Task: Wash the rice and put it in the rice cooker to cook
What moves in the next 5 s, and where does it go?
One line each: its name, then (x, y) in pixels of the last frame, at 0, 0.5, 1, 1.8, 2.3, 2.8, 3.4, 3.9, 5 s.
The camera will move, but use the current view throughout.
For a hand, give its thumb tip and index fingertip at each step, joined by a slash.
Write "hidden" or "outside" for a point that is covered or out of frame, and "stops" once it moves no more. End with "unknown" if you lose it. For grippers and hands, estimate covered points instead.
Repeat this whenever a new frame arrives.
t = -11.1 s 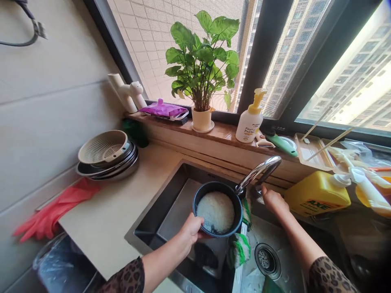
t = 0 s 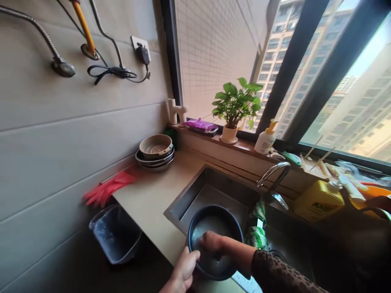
brown rice cooker inner pot: hidden (216, 242) (215, 240) (213, 238) (213, 233) (214, 233) (217, 229) stops
right hand: (204, 248)/(206, 254) (201, 252)/(200, 230) (203, 239)/(201, 228) (215, 240)/(205, 228) (234, 250)/(226, 231) (235, 248)/(231, 242) (231, 247)/(233, 248) (233, 241)/(230, 248) (232, 238)/(227, 250)

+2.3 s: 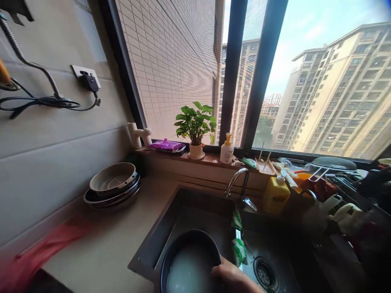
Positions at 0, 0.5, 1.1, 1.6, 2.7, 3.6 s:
brown rice cooker inner pot: (191, 267) (188, 268) (189, 263) (192, 260) (191, 258) (189, 256)
right hand: (215, 278)/(205, 259) (211, 277)/(208, 271) (206, 278)/(209, 278) (208, 270)/(208, 279) (209, 265)/(205, 283) (209, 261)/(196, 287)

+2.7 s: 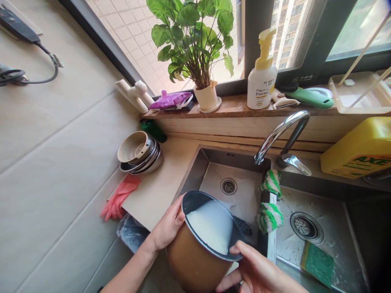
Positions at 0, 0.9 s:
left hand: (184, 215)/(195, 192) (189, 201)/(199, 190)
right hand: (230, 243)/(226, 255) (230, 237)/(216, 256)

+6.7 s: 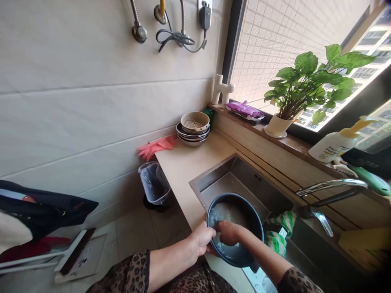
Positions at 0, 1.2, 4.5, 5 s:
left hand: (217, 239)/(219, 226) (216, 239)/(219, 222) (215, 236)/(209, 230) (218, 237)/(212, 231)
right hand: (224, 233)/(216, 232) (224, 226)/(225, 222) unknown

